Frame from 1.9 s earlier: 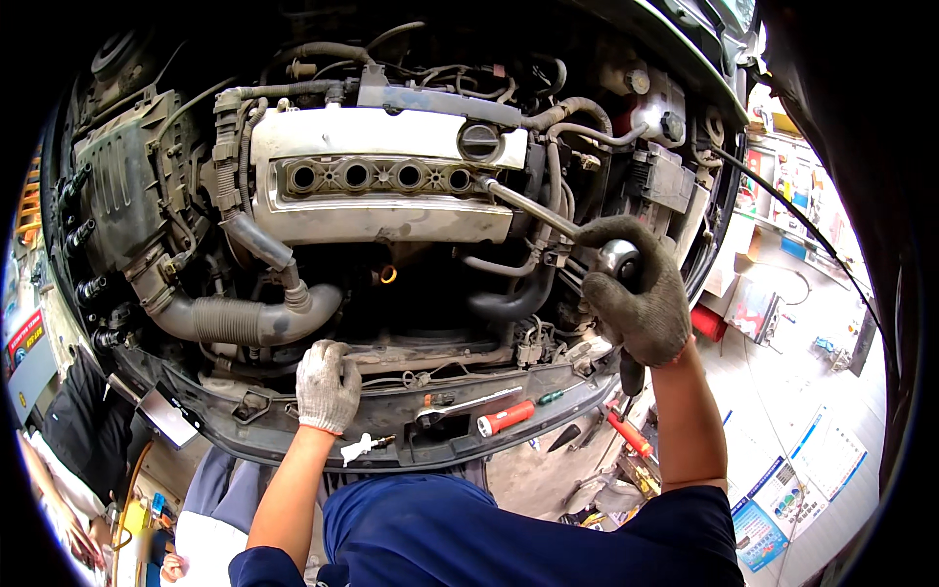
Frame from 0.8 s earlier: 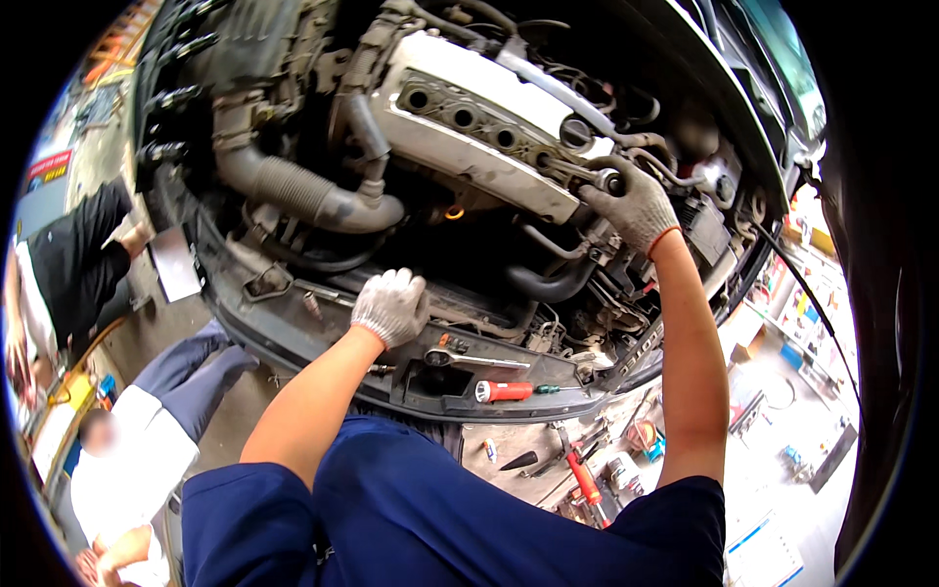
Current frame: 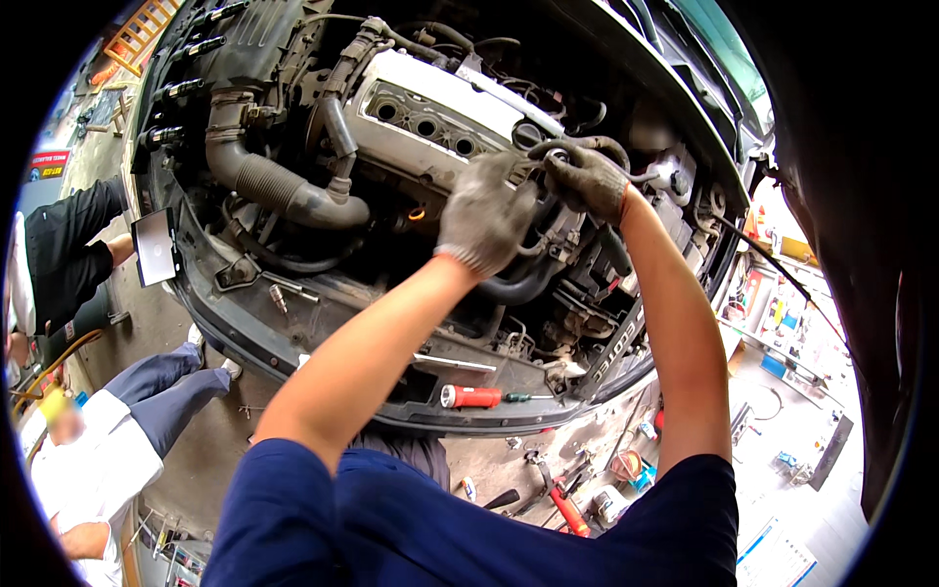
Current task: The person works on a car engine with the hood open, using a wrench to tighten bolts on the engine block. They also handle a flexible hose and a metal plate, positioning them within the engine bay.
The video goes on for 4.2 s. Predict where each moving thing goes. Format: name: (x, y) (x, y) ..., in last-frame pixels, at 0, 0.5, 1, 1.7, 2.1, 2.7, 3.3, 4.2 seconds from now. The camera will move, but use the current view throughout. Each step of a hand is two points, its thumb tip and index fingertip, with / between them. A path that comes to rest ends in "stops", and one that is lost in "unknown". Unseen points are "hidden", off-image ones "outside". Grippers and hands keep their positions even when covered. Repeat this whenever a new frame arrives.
ratchet wrench with long extension: (558, 158) (558, 191) (556, 176) (556, 174) (543, 181) (546, 176) (558, 196) (561, 189)
left hand: (528, 189)/(508, 161) (590, 166)/(579, 171) (571, 149)/(571, 147) (579, 158)/(577, 158) (566, 155)/(562, 155) (576, 161)/(568, 160) (580, 165)/(574, 166) (577, 160)/(578, 160)
right hand: (544, 163)/(531, 155) (560, 178)/(540, 168) (545, 195)/(533, 183) (541, 189)/(535, 171) (543, 182)/(524, 181) (546, 179)/(527, 169) (544, 189)/(538, 177) (534, 218)/(523, 192)

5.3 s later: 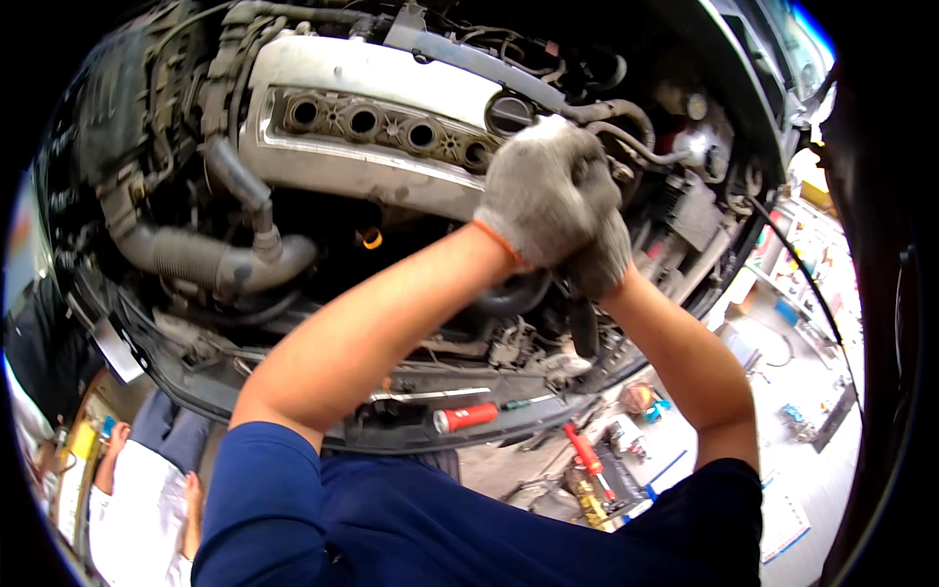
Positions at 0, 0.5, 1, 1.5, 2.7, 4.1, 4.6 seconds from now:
ratchet wrench with long extension: (569, 198) (597, 169) outside (332, 531) (339, 463) hidden hidden
black and green ignition coil pack: (62, 183) (62, 183) (62, 183) (62, 183) (62, 183) (62, 183) (57, 158)
left hand: (604, 169)/(597, 157) (323, 429)/(314, 408) (386, 529)/(402, 498) (315, 504)/(327, 504) (342, 448)/(347, 442) (90, 242)/(84, 199) (85, 211)/(75, 187)
right hand: (535, 219)/(530, 168) (551, 187)/(566, 159) outside/(508, 579) (343, 563)/(322, 539) (401, 485)/(409, 464) (467, 484)/(469, 476) (439, 499)/(443, 490)

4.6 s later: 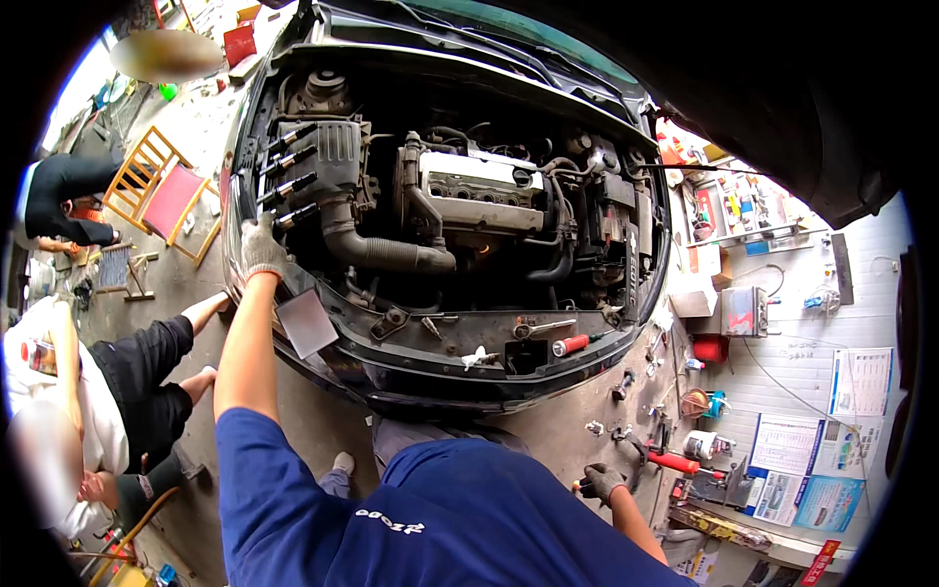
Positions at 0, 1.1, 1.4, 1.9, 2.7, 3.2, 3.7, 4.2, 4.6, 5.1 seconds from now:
black and green ignition coil pack: (282, 176) (660, 395) (700, 352) (641, 217) (483, 179) (470, 188) (473, 193) (487, 191) stops
left hand: (275, 236)/(270, 215) (612, 442)/(601, 415) (640, 394)/(629, 372) (488, 291)/(478, 291) (480, 310)/(473, 315) (480, 312)/(474, 315) (481, 313)/(474, 314) (475, 169)/(466, 153) (471, 170)/(467, 155) (461, 172)/(460, 156)
right hand: (585, 468)/(584, 468) (677, 377)/(647, 379) (704, 347)/(693, 342) (633, 235)/(638, 223) (485, 194)/(491, 175) (472, 201)/(474, 182) (473, 203)/(475, 192) (494, 168)/(497, 154) (492, 179)/(495, 162) (492, 180)/(489, 170)

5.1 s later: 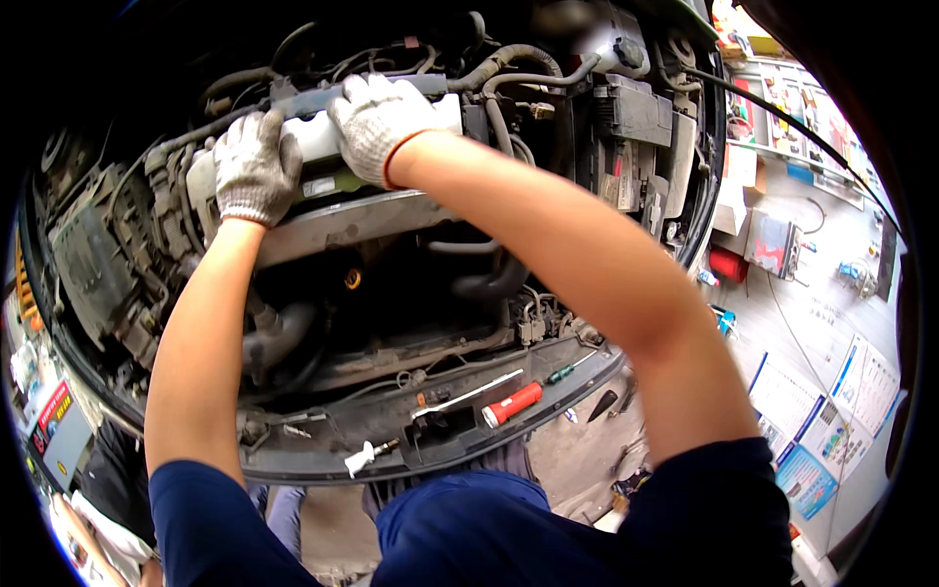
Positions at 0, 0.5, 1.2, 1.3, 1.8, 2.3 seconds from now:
black and green ignition coil pack: (337, 182) (349, 180) (365, 173) (364, 172) (357, 181) (356, 180)
left hand: (290, 139)/(282, 108) (286, 194)/(292, 104) (307, 173)/(299, 93) (323, 132)/(305, 75) (319, 124)/(312, 85) (320, 124)/(313, 84)
right hand: (345, 142)/(346, 114) (414, 157)/(387, 76) (421, 142)/(433, 73) (486, 125)/(498, 107) (507, 173)/(510, 152) (501, 162)/(508, 171)

